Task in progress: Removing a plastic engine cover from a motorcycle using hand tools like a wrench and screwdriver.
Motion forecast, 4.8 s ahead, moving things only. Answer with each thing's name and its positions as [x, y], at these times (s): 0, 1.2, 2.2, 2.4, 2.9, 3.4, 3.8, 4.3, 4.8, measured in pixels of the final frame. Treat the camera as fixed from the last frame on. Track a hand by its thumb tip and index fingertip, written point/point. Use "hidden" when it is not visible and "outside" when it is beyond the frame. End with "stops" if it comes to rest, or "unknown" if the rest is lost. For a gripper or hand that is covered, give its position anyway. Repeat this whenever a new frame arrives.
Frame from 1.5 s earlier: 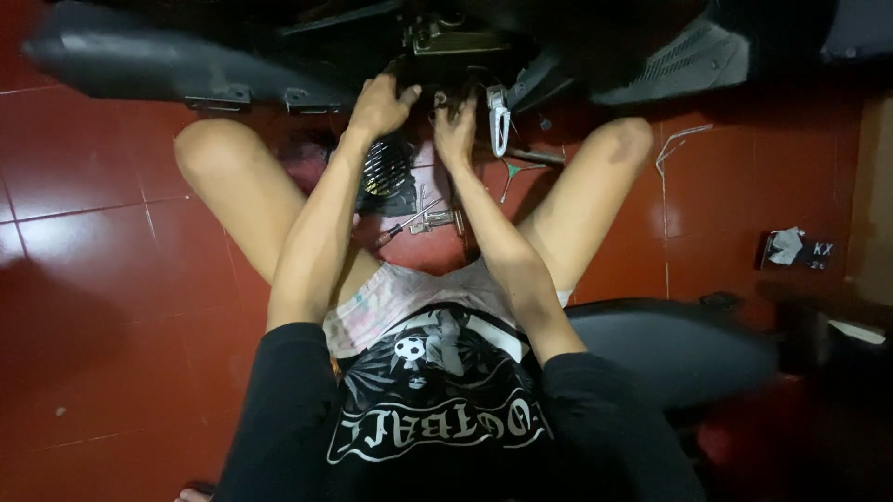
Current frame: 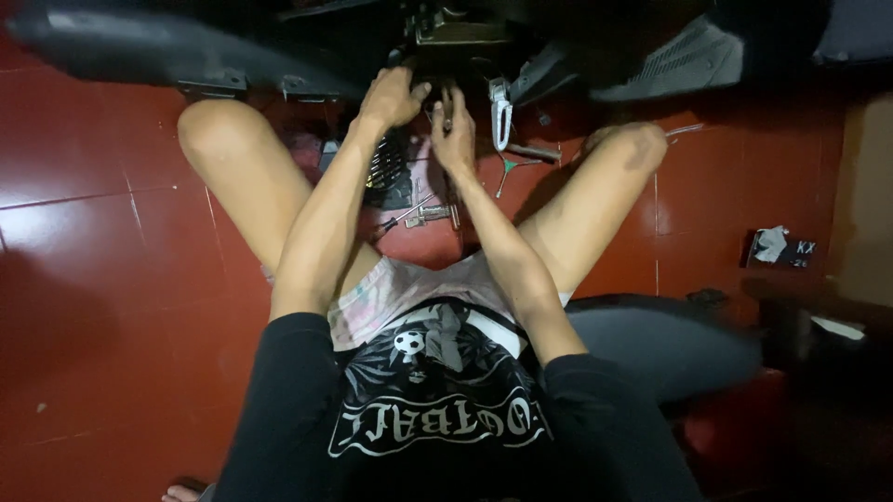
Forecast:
small dark screwdriver: [448, 109] [428, 103] [433, 97] [409, 105] [435, 96] [457, 99] [450, 98] stops
left hand: [428, 86]/[415, 85] [414, 83]/[407, 82] [391, 73]/[389, 68] [390, 73]/[386, 70] [393, 72]/[395, 54] [393, 74]/[395, 58] [401, 76]/[397, 65] [404, 74]/[407, 58] [417, 77]/[416, 72]
right hand: [440, 103]/[449, 84] [420, 105]/[436, 76] [423, 111]/[456, 82] [406, 123]/[427, 79] [426, 104]/[458, 81] [445, 101]/[468, 81] [444, 96]/[466, 70] [444, 95]/[461, 74] [443, 94]/[464, 66]

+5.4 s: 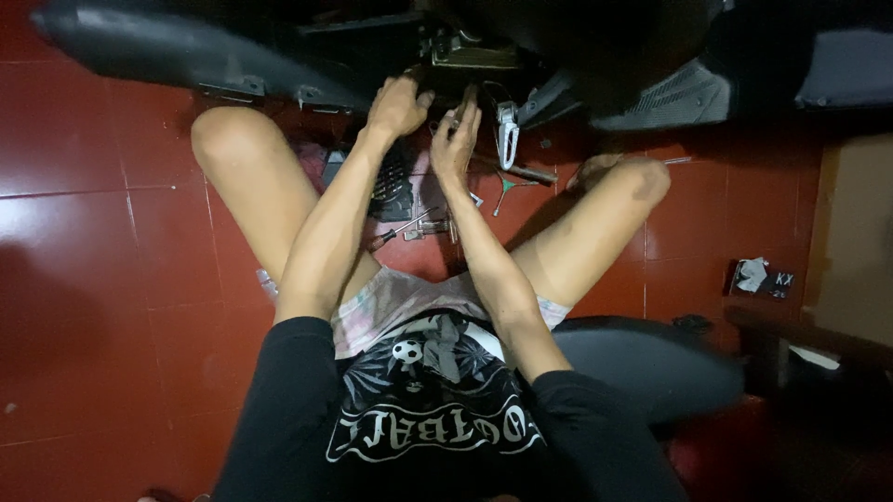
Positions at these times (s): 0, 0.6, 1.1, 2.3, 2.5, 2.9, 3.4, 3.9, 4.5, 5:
small dark screwdriver: [459, 113] [441, 124] [452, 118] [450, 115] [449, 114] [451, 115] [444, 113] stops
left hand: [428, 96]/[425, 83] [427, 94]/[425, 80] [428, 103]/[435, 98] [437, 111]/[444, 96] [436, 111]/[443, 98] [438, 112]/[442, 105] [437, 109]/[444, 91] stops
right hand: [453, 113]/[473, 85] [435, 124]/[452, 97] [445, 113]/[458, 94] [444, 110]/[454, 90] [443, 110]/[452, 92] [445, 110]/[454, 92] [439, 108]/[455, 90] stops

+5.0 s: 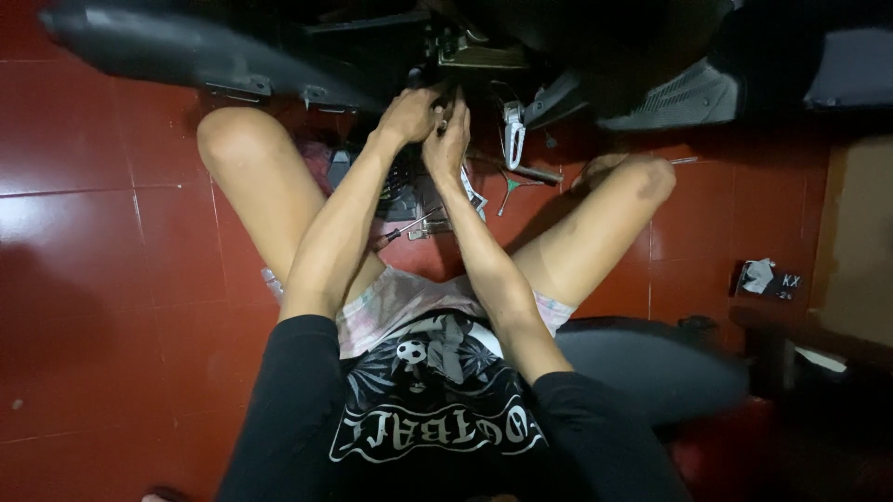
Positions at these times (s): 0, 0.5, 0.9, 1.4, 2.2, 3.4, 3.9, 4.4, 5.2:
small dark screwdriver: [446, 110] [445, 111] [446, 111] [445, 113] [450, 112] [478, 111] stops
right hand: [439, 109]/[457, 86] [439, 107]/[456, 85] [440, 107]/[452, 90] [439, 107]/[456, 85] [444, 110]/[463, 86] [469, 100]/[467, 84] stops

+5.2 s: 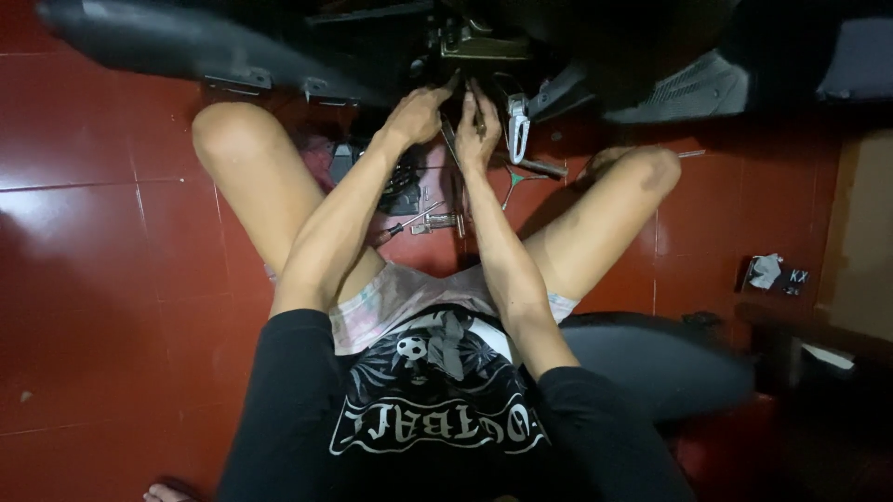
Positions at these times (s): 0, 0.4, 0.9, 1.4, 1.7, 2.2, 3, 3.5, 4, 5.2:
left hand: [433, 112]/[454, 88] [437, 122]/[461, 85] [431, 120]/[458, 81] [431, 119]/[456, 86] [437, 121]/[468, 84] [418, 130]/[442, 92] [432, 115]/[439, 92] stops
right hand: [471, 97]/[474, 80] [473, 101]/[474, 86] [472, 96]/[472, 78] [470, 94]/[470, 77] [474, 103]/[475, 87] [457, 102]/[456, 89] [459, 97]/[460, 82] stops

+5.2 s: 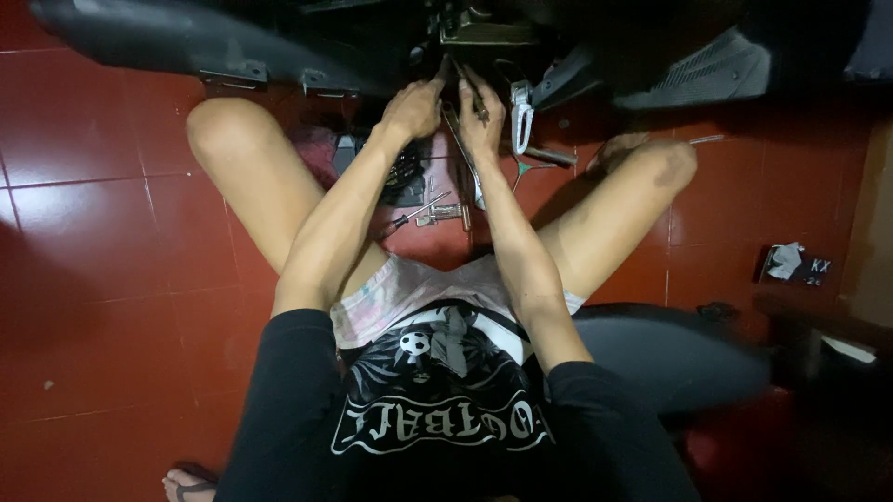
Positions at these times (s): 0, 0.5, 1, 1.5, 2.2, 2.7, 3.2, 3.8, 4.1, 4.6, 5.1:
black plastic engine fan cover with grille: [405, 169] [405, 169] [405, 169] [405, 169] [385, 170] [344, 143] [329, 170] [324, 166] [342, 163] [378, 160] [398, 166]
yellow-handled paintbrush: hidden hidden [396, 170] [396, 170] [396, 170] [396, 170] [396, 170] [397, 170] [420, 147] [451, 141] [463, 139]
small dark screwdriver: [473, 95] [475, 146] hidden hidden hidden hidden hidden hidden hidden hidden hidden
left hand: [437, 102]/[446, 81] [423, 111]/[414, 109] [363, 142]/[366, 131] [348, 178]/[335, 174] [367, 187]/[353, 196] [300, 156]/[292, 162] [292, 178]/[260, 178] [292, 174]/[287, 184] [326, 196]/[310, 207] [359, 170]/[344, 175] [388, 179]/[377, 183]
right hand: [466, 84]/[465, 67] [466, 149]/[468, 145] [457, 218]/[472, 208] [459, 210]/[474, 192] [462, 221]/[470, 219] [481, 199]/[486, 201] [409, 203]/[414, 207] [380, 225]/[383, 223] [407, 165]/[423, 147] [429, 130]/[427, 128] [449, 129]/[445, 127]

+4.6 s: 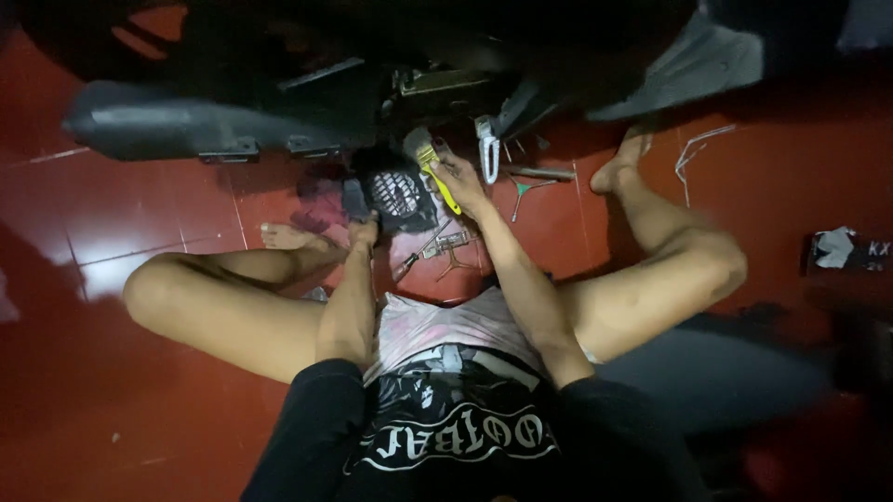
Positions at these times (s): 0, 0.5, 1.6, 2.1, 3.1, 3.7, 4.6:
black plastic engine fan cover with grille: [392, 194] [411, 198] [423, 202] stops
yellow-handled paintbrush: [434, 170] [452, 166] [454, 151] [459, 138] [438, 138] [427, 150] [403, 177]
left hand: [375, 206]/[362, 212] [403, 211]/[394, 216] [397, 129]/[390, 121] [403, 135]/[397, 120] [407, 140]/[403, 120] [420, 135]/[416, 120] [402, 136]/[397, 131]
right hand: [427, 161]/[427, 159] [450, 157]/[446, 155] [463, 147]/[465, 130] [471, 130]/[477, 115] [463, 129]/[472, 117] [448, 142]/[454, 127] [434, 167]/[428, 147]

